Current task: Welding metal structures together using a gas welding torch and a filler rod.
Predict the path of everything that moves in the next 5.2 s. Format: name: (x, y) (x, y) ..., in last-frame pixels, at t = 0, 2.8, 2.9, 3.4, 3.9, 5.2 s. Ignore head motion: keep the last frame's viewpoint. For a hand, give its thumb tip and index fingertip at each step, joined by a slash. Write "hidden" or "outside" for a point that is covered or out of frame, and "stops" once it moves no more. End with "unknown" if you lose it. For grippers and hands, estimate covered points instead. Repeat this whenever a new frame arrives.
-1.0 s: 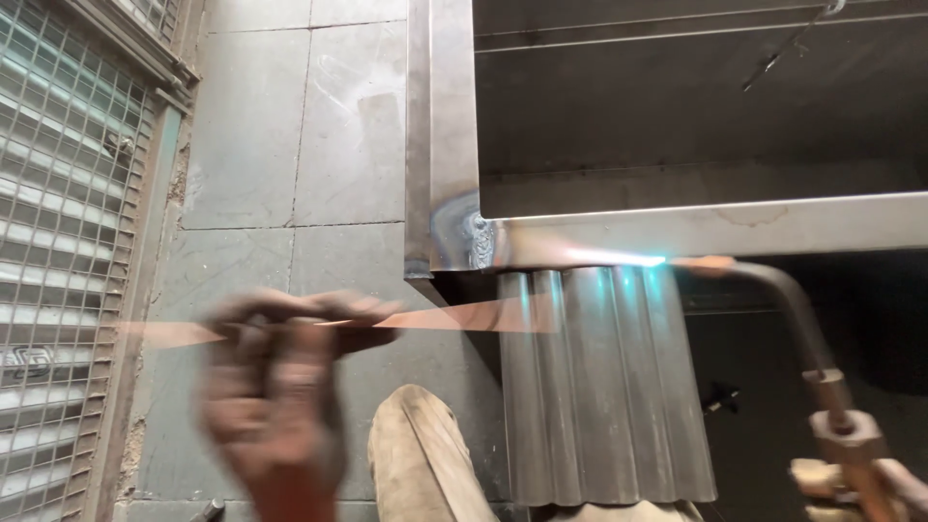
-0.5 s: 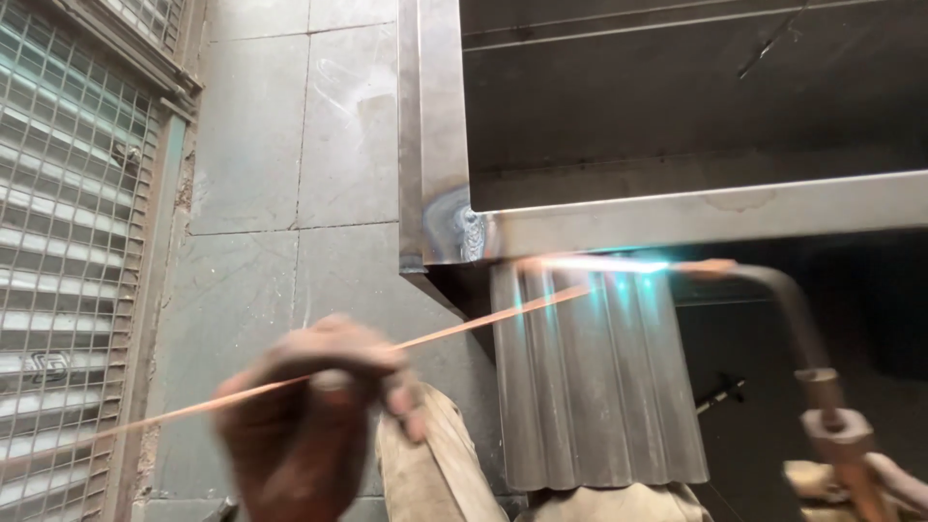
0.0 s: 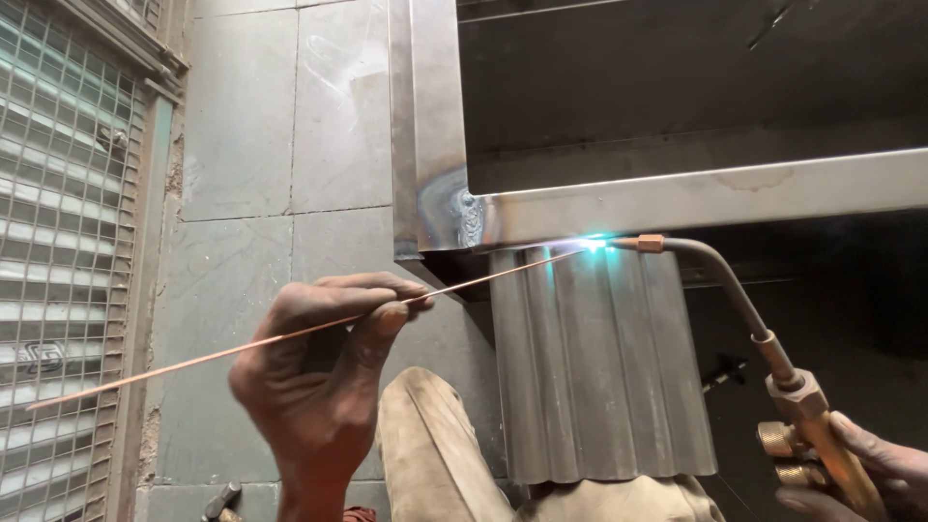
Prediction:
gas welding torch: (777, 360) (794, 353) (787, 351) (763, 341) (776, 336) (778, 338)
thin copper filler rod: (307, 331) (339, 312) (341, 310) (349, 300) (355, 303) (365, 302)
left hand: (397, 309)/(380, 300) (423, 299)/(410, 288) (425, 302)/(412, 285) (418, 298)/(409, 278) (424, 301)/(417, 280) (434, 296)/(424, 275)
right hand: (822, 413)/(792, 450) (882, 462)/(835, 440) (849, 431)/(808, 412) (832, 391)/(793, 401) (842, 398)/(787, 399) (846, 403)/(791, 402)

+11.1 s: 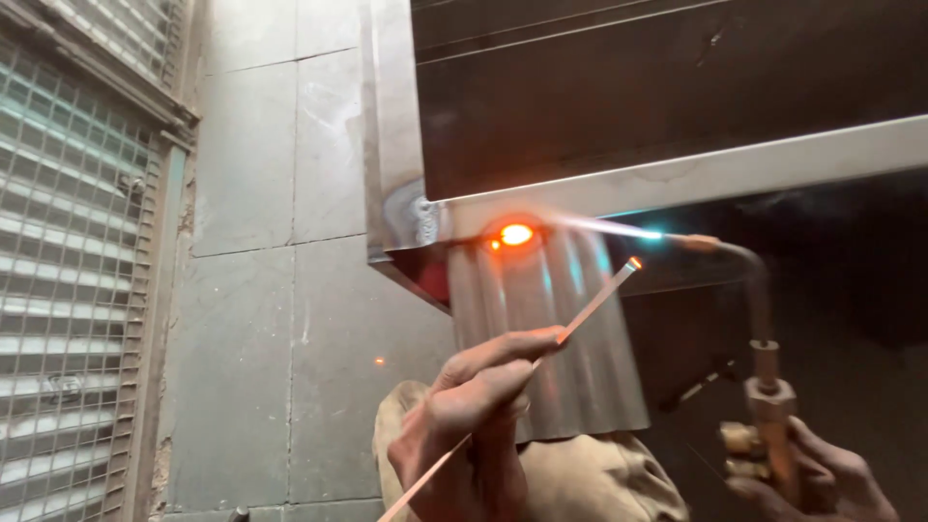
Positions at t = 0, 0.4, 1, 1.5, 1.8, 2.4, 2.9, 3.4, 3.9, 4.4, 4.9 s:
gas welding torch: (766, 362) (726, 349) (715, 344) (707, 346) stops
thin copper filler rod: (505, 397) (519, 363) (517, 342) (519, 345) (517, 347) (513, 349) (522, 351) (525, 353) (525, 346) stops
left hand: (508, 384)/(513, 378) (539, 351)/(526, 356) (514, 348)/(506, 347) (525, 344)/(517, 342) (529, 347)/(518, 343) (526, 351)/(519, 342) (540, 345)/(532, 338) (545, 347)/(543, 340) (546, 332)/(531, 328) (542, 336)/(534, 324) (541, 338)/(533, 326)
right hand: (790, 459)/(814, 411) (718, 449)/(753, 409) (710, 444)/(738, 409) (705, 448)/(734, 416) (701, 450)/(730, 410) (706, 449)/(733, 419) (708, 449)/(737, 415) (709, 452)/(741, 406) (706, 449)/(735, 412) (705, 452)/(741, 402) (704, 453)/(742, 404)

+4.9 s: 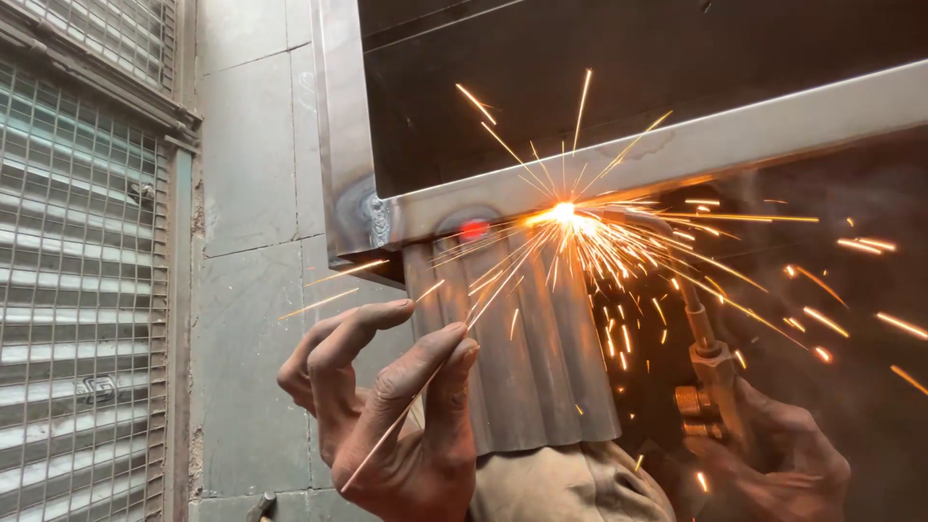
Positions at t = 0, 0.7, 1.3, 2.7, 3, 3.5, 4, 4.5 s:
thin copper filler rod: (448, 357) (452, 355) (454, 351) (433, 336) (437, 337) stops
left hand: (472, 349)/(460, 338) (478, 345)/(459, 330) (484, 344)/(462, 324) (469, 323)/(449, 312) (472, 322)/(448, 308) (479, 317)/(456, 303) stops

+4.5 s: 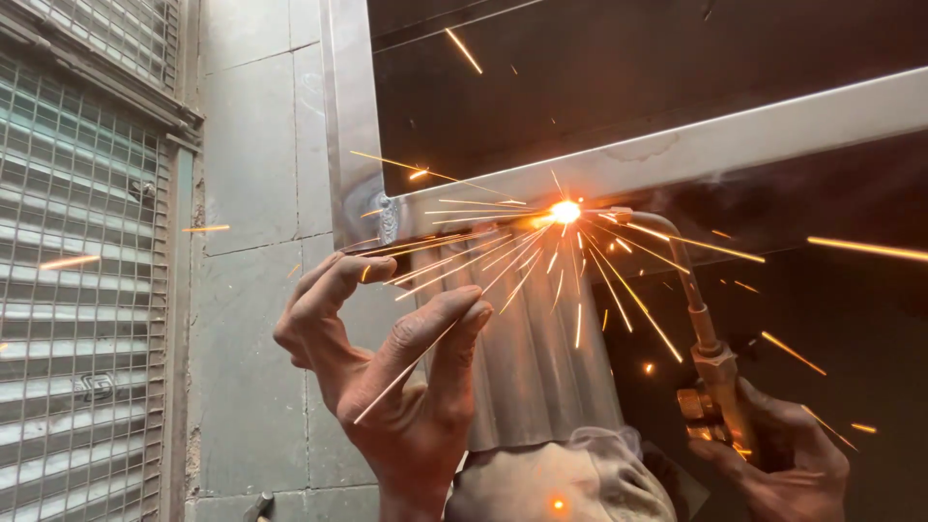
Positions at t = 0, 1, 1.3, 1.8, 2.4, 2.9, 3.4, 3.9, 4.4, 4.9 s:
gas welding torch: (703, 328) (699, 327) (702, 326) (696, 324) (698, 326) (703, 329) (701, 327) (697, 327) (703, 328) (909, 320)
thin copper filler rod: (454, 323) (458, 320) (459, 318) (458, 315) (458, 318) (465, 312) (462, 309) (461, 307) (463, 302) (328, 355)
left hand: (492, 308)/(467, 291) (500, 310)/(475, 288) (498, 309)/(472, 286) (499, 307)/(473, 280) (503, 306)/(477, 278) (506, 302)/(480, 274) (507, 298)/(481, 270) (505, 298)/(481, 272) (505, 290)/(487, 267) (340, 332)/(363, 290)
right hand: (708, 445)/(735, 395) (707, 439)/(729, 396) (706, 443)/(733, 402) (721, 462)/(742, 414) (696, 445)/(730, 392) (702, 445)/(731, 402) (704, 438)/(737, 392) (707, 443)/(736, 395) (706, 438)/(739, 397) (814, 418)/(827, 397)

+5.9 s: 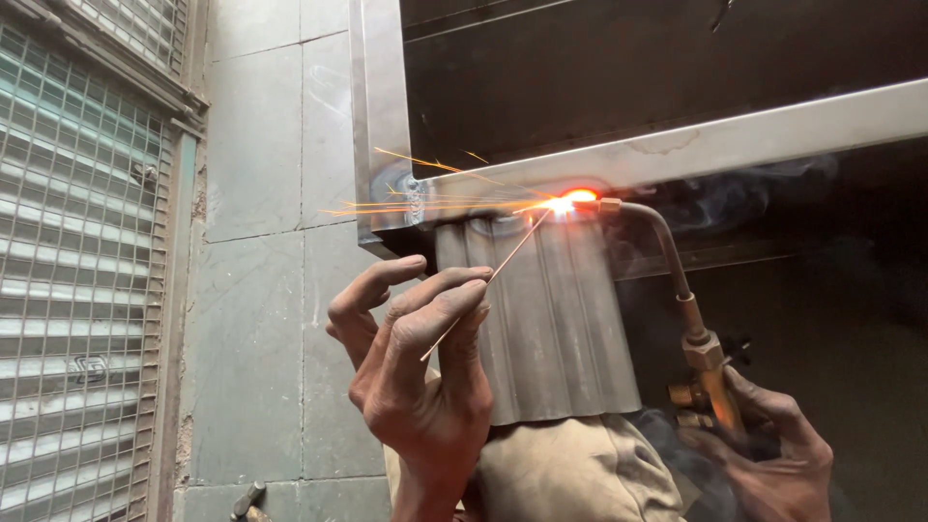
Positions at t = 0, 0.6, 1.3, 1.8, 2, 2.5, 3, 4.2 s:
left hand: (480, 289)/(474, 286) (482, 289)/(485, 287) (487, 284)/(482, 280) (491, 288)/(484, 282) (493, 282)/(488, 278) (498, 284)/(492, 278) (501, 284)/(492, 276) (501, 280)/(494, 268)

